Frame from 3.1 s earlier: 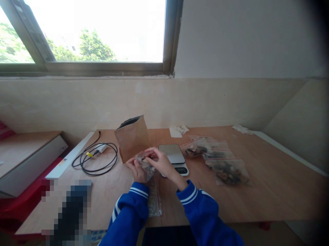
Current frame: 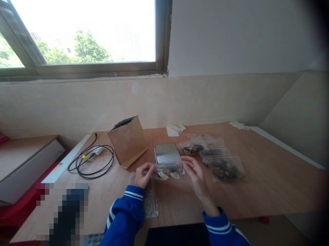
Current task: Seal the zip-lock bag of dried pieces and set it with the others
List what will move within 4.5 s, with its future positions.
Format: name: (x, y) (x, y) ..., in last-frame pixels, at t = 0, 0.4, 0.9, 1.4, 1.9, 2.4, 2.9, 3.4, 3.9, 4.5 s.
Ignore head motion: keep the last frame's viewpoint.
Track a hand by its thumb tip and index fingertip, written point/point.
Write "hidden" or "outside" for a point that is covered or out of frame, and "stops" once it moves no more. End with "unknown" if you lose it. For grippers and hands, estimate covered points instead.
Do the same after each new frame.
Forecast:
clear zip-lock bag of dried pieces: (168, 172) (166, 175) (170, 176) (173, 176) stops
left hand: (154, 168)/(156, 167) (150, 162)/(152, 164) (153, 165)/(156, 166) (155, 166)/(156, 165) (155, 167)/(155, 167) (156, 167)/(156, 168) (161, 169)/(160, 168) stops
right hand: (185, 164)/(183, 158) (183, 167)/(180, 162) (187, 167)/(184, 166) (191, 166)/(185, 166) (192, 167)/(189, 167) (192, 167)/(189, 168) (188, 169)/(189, 168) (188, 169)/(188, 168) (187, 169)/(183, 168) (188, 169)/(186, 169)

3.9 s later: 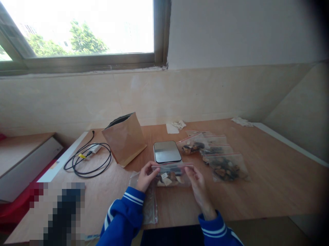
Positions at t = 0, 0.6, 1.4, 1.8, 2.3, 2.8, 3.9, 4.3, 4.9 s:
left hand: (160, 169)/(159, 168) (159, 168)/(158, 169) (161, 170)/(161, 171) (162, 172)/(162, 172) (163, 171)/(162, 173) (162, 171)/(160, 175) (164, 173)/(163, 170) (165, 173)/(164, 173) (165, 173)/(163, 174)
right hand: (187, 168)/(182, 167) (188, 168)/(185, 168) (187, 170)/(182, 167) (184, 171)/(181, 170) (183, 171)/(182, 170) (183, 171)/(182, 171) (180, 175)/(178, 172) stops

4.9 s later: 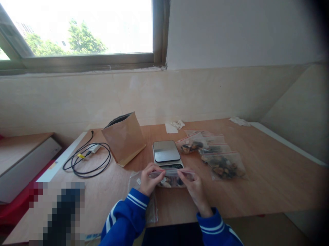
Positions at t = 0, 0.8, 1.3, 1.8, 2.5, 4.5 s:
clear zip-lock bag of dried pieces: (171, 178) (171, 180) (172, 181) (172, 181) (172, 181) (198, 152)
left hand: (164, 172)/(163, 173) (167, 174)/(166, 174) (169, 176)/(168, 174) (169, 175)/(168, 177) (168, 175)/(168, 176) (130, 158)/(106, 151)
right hand: (179, 173)/(178, 173) (175, 174)/(174, 175) (175, 175)/(174, 173) (172, 175)/(172, 175) (171, 175)/(170, 174) (208, 140)/(214, 134)

